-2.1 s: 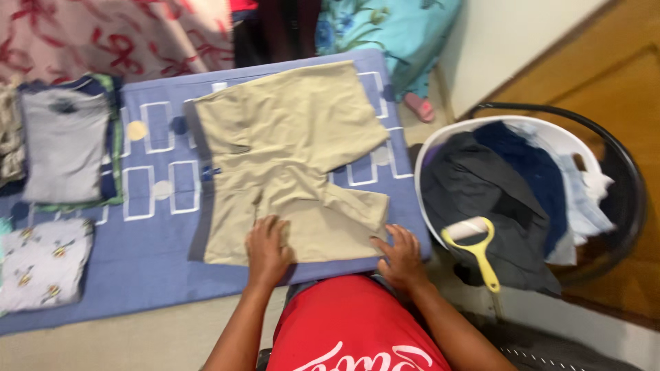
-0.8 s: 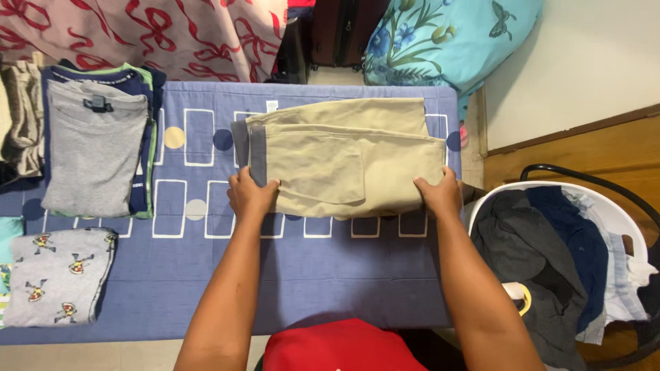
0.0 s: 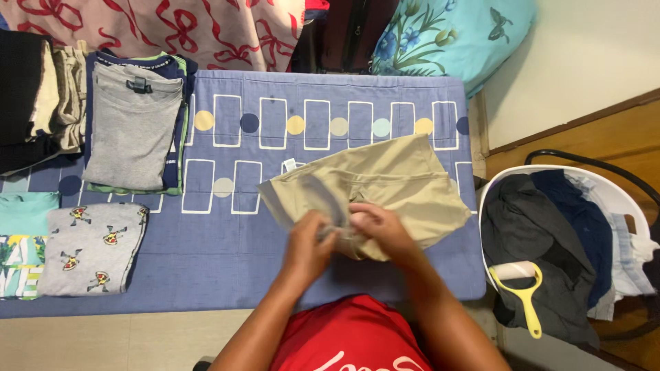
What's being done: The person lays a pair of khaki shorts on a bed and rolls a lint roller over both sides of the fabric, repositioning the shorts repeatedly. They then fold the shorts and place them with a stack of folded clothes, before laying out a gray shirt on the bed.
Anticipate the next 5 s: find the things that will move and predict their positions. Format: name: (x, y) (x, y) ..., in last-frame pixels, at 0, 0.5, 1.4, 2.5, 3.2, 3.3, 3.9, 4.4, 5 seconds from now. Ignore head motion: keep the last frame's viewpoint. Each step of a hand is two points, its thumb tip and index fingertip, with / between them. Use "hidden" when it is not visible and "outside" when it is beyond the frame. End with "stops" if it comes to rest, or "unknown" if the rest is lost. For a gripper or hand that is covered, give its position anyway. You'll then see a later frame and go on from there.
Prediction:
khaki shorts: (371, 194) (371, 198) (402, 213) (406, 217) (416, 211) (418, 211) (409, 216) (415, 223) (418, 225)
left hand: (338, 232)/(330, 224) (324, 215)/(324, 214) (381, 247)/(382, 230) (386, 228)/(391, 215) (386, 228)/(381, 195) (387, 229)/(390, 201) (393, 200)/(388, 210) (385, 230)/(386, 216) (391, 205)/(386, 213)
right hand: (359, 222)/(353, 213) (372, 239)/(366, 226) (429, 211)/(421, 200) (424, 212)/(413, 198) (433, 222)/(403, 207) (433, 223)/(404, 209) (409, 223)/(407, 213) (439, 196)/(425, 191) (443, 217)/(438, 201)

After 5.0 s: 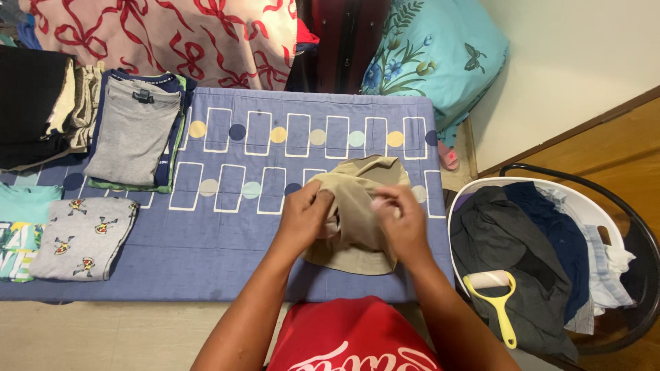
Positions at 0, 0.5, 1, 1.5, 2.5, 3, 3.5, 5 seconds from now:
khaki shorts: (356, 213) (354, 205) (351, 216) (341, 216) (338, 194) (334, 195) (309, 195) (314, 196)
left hand: (330, 193)/(328, 203) (339, 194)/(336, 207) (319, 206)/(312, 203) (320, 181)/(330, 194) (296, 186)/(270, 163) (298, 216)/(300, 201) (264, 183)/(267, 166) (314, 222)/(302, 213)
right hand: (377, 206)/(375, 193) (349, 217)/(352, 211) (378, 191)/(373, 196) (352, 220)/(357, 209) (377, 201)/(390, 182) (346, 218)/(338, 187) (358, 194)/(362, 159) (341, 175)/(329, 165)

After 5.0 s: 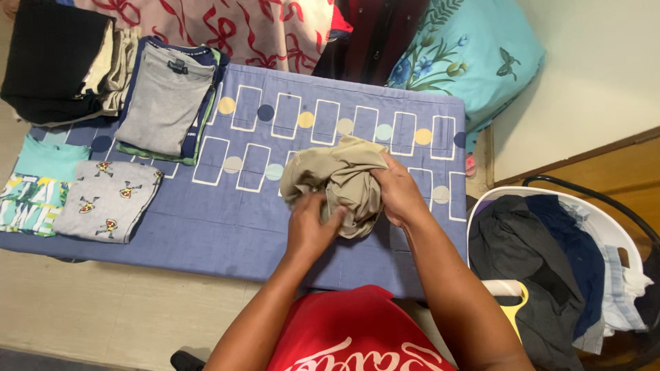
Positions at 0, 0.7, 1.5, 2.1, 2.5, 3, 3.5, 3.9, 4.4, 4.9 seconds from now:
khaki shorts: (338, 183) (334, 199) (346, 206) (333, 211) (341, 212) (389, 212) (368, 181) (340, 175) (330, 178) (342, 172)
left hand: (334, 209)/(323, 198) (291, 168)/(298, 172) (332, 222)/(324, 206) (307, 176)/(313, 187) (330, 182)/(336, 189) (313, 213)/(302, 196) (256, 147)/(259, 136) (239, 146)/(237, 142) (252, 168)/(239, 167) (241, 169)/(242, 171)
right hand: (370, 165)/(357, 153) (378, 177)/(376, 164) (359, 169)/(340, 172) (346, 215)/(343, 196) (356, 212)/(354, 198) (476, 216)/(473, 218) (531, 202)/(523, 201) (507, 125)/(511, 119) (351, 221)/(356, 226) (440, 178)/(437, 182)

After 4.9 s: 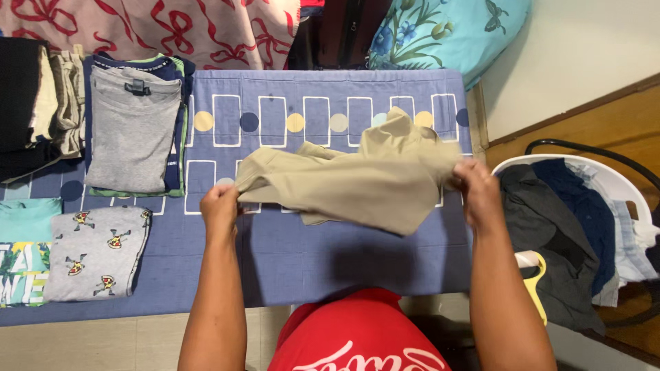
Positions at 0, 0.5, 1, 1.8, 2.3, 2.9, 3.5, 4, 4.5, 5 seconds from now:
khaki shorts: (353, 177) (344, 165) (340, 167) (350, 180) (350, 183) (342, 163) (323, 145) (312, 177) (315, 172) (302, 170)
left hand: (239, 189)/(240, 189) (242, 201)/(235, 200) (249, 209)/(245, 211) (256, 207)/(254, 210) (280, 211)/(269, 210) (263, 131)/(267, 129) (234, 189)/(227, 192) (248, 245)/(233, 240) (389, 175)/(388, 164) (421, 151)/(422, 148)
right hand: (461, 172)/(456, 175) (402, 181)/(409, 173) (381, 168)/(382, 172) (444, 178)/(441, 183) (407, 189)/(413, 190) (436, 108)/(432, 106) (465, 166)/(472, 156) (430, 240)/(436, 232) (433, 237)/(431, 239) (434, 240)/(435, 244)

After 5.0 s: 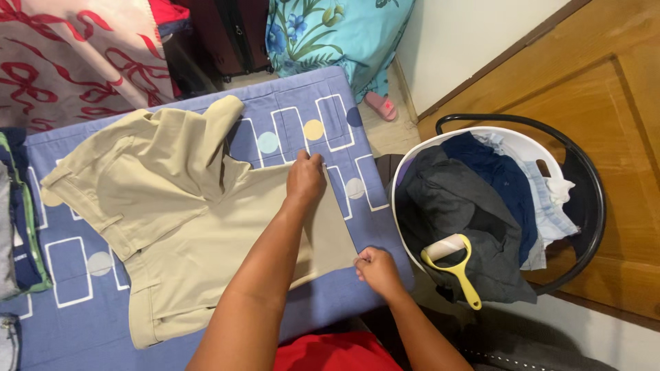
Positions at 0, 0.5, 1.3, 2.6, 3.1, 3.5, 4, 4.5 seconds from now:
khaki shorts: (201, 211) (214, 216) stops
yellow lint roller: (453, 264) (453, 264) (485, 259) (251, 268) (372, 237) (245, 264) (297, 240) (234, 259)
left hand: (318, 167)/(320, 163) (315, 269)/(312, 245) (357, 313)/(350, 286) (186, 324)/(159, 303) (174, 320)/(149, 302) (160, 319)/(149, 299) (157, 319)/(149, 295) (154, 321)/(145, 295)
right hand: (354, 260)/(356, 264) (409, 266)/(412, 267) (494, 282)/(500, 275) (261, 275)/(264, 260) (385, 247)/(388, 238) (255, 267)/(261, 253) (299, 246)/(306, 234) (243, 257)/(241, 243)

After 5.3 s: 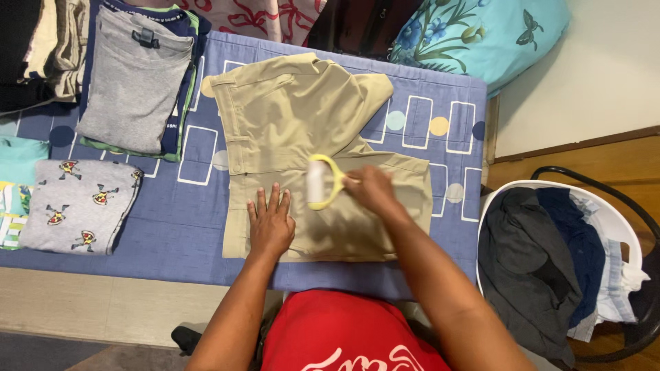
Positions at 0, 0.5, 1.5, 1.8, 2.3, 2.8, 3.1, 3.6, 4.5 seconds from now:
khaki shorts: (309, 160) (309, 160) (309, 160) (309, 160) (319, 171) (326, 191) (331, 226) (328, 224) (331, 221)
yellow lint roller: (329, 182) (448, 211) (511, 285) (516, 299) stops
left hand: (288, 216)/(286, 191) (294, 218)/(291, 191) (466, 270)/(479, 248) (397, 247)/(396, 221) (259, 214)/(233, 204) (252, 222)/(248, 217) (249, 237)/(238, 243) (268, 159)/(259, 159) (236, 157)/(237, 158)
right hand: (346, 182)/(348, 180) (467, 220)/(471, 220) (528, 305)/(529, 302) (493, 263)/(505, 249) (417, 190)/(427, 161) (426, 243)/(431, 239) (427, 250)/(429, 251) (383, 144)/(389, 138) (451, 158)/(454, 153)

